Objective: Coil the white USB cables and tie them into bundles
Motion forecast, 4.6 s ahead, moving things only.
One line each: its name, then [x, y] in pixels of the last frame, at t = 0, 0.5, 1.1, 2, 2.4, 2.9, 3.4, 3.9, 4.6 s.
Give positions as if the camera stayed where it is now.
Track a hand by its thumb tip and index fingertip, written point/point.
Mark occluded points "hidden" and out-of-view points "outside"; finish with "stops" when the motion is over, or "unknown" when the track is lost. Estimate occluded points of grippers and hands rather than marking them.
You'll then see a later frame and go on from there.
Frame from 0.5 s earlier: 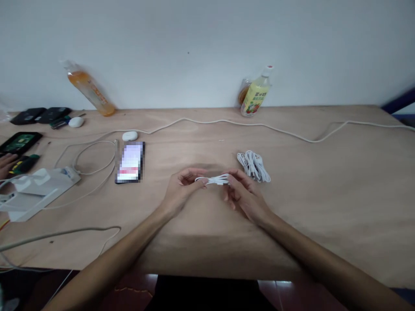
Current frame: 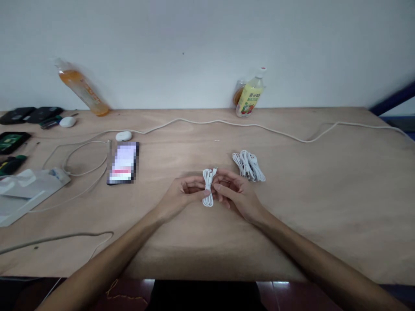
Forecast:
left hand: [215, 193]/[214, 187] [207, 180]/[207, 180] [204, 181]/[199, 170] [208, 183]/[208, 177] [206, 179]/[207, 175] [206, 178]/[203, 176] [202, 173]/[203, 172] [206, 179]/[206, 172] [206, 179]/[203, 172]
right hand: [211, 186]/[209, 175] [211, 186]/[208, 178] [207, 193]/[205, 183] [209, 191]/[205, 173] [207, 197]/[204, 176] [207, 198]/[203, 177] [205, 210]/[201, 178] [206, 205]/[202, 178] [205, 207]/[201, 178]

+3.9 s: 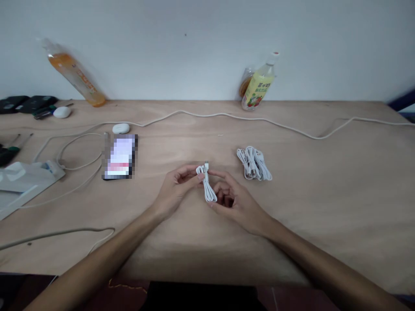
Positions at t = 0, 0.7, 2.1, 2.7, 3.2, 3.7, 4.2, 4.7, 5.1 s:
coiled white USB cable: [207, 183] [207, 184] [209, 185] [212, 192] [259, 157] [260, 161] [264, 156] [260, 161] [248, 164]
coiled white USB cable: [243, 161] [243, 161] [243, 161] [243, 161] [243, 161] [243, 161] [243, 161] [243, 161] [231, 164]
coiled white USB cable: [250, 162] [250, 162] [250, 162] [250, 162] [250, 162] [250, 162] [250, 162] [250, 162] [237, 165]
coiled white USB cable: [257, 163] [257, 163] [257, 163] [257, 163] hidden hidden hidden hidden [244, 166]
left hand: [208, 176]/[208, 168] [208, 176]/[205, 169] [211, 180]/[214, 173] [213, 186]/[213, 166] [203, 173]/[210, 167] [205, 176]/[207, 167] [206, 177]/[208, 168] [207, 180]/[209, 172] [203, 176]/[207, 168]
right hand: [207, 204]/[204, 175] [207, 206]/[203, 175] [209, 193]/[207, 172] [207, 199]/[203, 184] [255, 158]/[255, 152] [260, 161]/[258, 157] [267, 156]/[267, 154] [262, 154]/[265, 155] [241, 156]/[244, 160]

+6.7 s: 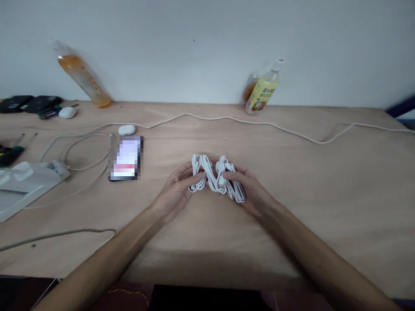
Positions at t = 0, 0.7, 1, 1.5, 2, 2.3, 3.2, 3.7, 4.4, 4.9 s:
coiled white USB cable: [232, 183] [233, 185] [224, 188] [229, 159] [162, 168] [162, 175] [167, 173] [170, 172] [170, 172] [173, 169]
coiled white USB cable: [237, 190] [235, 191] [229, 204] [216, 190] [215, 204] [215, 205] [226, 191] hidden hidden [207, 167]
coiled white USB cable: [195, 171] [191, 171] [191, 171] [188, 172] hidden hidden [166, 176] [147, 169] [154, 154] [161, 160]
coiled white USB cable: [209, 173] [201, 182] [200, 192] [194, 192] [193, 200] [190, 201] [172, 172] [149, 164] [163, 148] [165, 154]
coiled white USB cable: [222, 175] [222, 169] [206, 170] [202, 169] [205, 168] [202, 168] [199, 163] [180, 165] [194, 167] [193, 169]
left hand: [207, 173]/[206, 164] [207, 170]/[206, 165] [210, 172]/[205, 167] [203, 171]/[201, 165] [208, 177]/[205, 177] [207, 176]/[203, 174] [185, 170]/[178, 161] [160, 166]/[155, 163] [165, 158]/[162, 150] [175, 160]/[166, 160]
right hand: [219, 174]/[212, 165] [213, 170]/[215, 171] [200, 184]/[200, 176] [217, 137]/[225, 152] [158, 161]/[154, 156] [158, 155]/[161, 155] [206, 159]/[207, 170] [185, 168]/[187, 171] [194, 163]/[197, 162] [211, 150]/[204, 146]

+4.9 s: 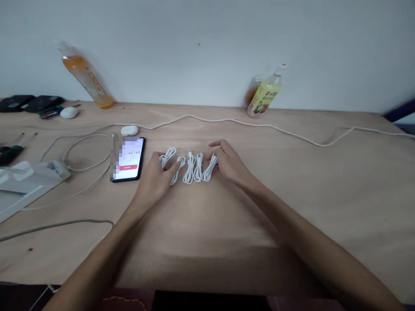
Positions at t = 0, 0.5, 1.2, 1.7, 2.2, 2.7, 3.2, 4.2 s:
coiled white USB cable: [177, 169] [180, 171] [176, 176] [169, 175] [182, 171] hidden hidden hidden
coiled white USB cable: [164, 161] [171, 163] [178, 165] [183, 167] hidden hidden hidden hidden
coiled white USB cable: [169, 155] [176, 160] [185, 164] [198, 165] [189, 162] [189, 162] [189, 160] [188, 166]
left hand: [178, 161]/[169, 161] [179, 162]/[172, 161] [196, 155]/[194, 152] [176, 155]/[172, 152] [182, 157]/[180, 145] [190, 162]/[185, 165] [192, 164]/[186, 169] [186, 160]/[182, 165]
right hand: [214, 151]/[208, 147] [207, 158]/[207, 150] [189, 154]/[192, 164] [195, 152]/[204, 159] [198, 155]/[201, 160] [197, 162]/[202, 167] [198, 163]/[198, 167] [204, 160]/[203, 169]

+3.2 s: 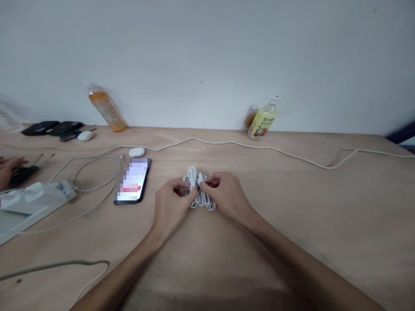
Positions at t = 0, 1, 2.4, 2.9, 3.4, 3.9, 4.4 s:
coiled white USB cable: [210, 200] [210, 196] [210, 192] [213, 193] [229, 206] [238, 201] [243, 209]
left hand: [196, 186]/[190, 192] [190, 182]/[186, 188] [188, 182]/[184, 180] [208, 212]/[199, 235] [223, 211]/[222, 210] [238, 203]/[244, 205] [240, 210]/[241, 213]
right hand: [202, 185]/[202, 189] [207, 182]/[207, 192] [208, 182]/[214, 198] [212, 192]/[221, 199] [230, 205]/[222, 204] [233, 198]/[228, 198] [239, 203]/[227, 201]

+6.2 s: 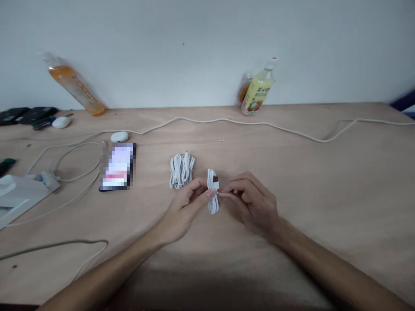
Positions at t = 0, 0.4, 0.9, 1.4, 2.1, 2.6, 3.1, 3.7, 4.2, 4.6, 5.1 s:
left hand: [219, 189]/[217, 196] [217, 188]/[216, 193] [214, 187]/[214, 194] [215, 186]/[214, 194] [215, 185]/[216, 193] [214, 186]/[210, 192] [220, 190]/[214, 194] [222, 192]/[220, 196] [219, 190]/[218, 192] [215, 188]/[217, 190] [216, 188]/[214, 193]
right hand: [222, 192]/[220, 197] [218, 191]/[220, 195] [224, 188]/[224, 190] [221, 191]/[222, 196] [222, 189]/[220, 192] [220, 191]/[219, 197] [225, 192]/[224, 198] [227, 187]/[229, 194] [222, 183]/[227, 195] [221, 183]/[227, 196] [218, 192]/[218, 195]

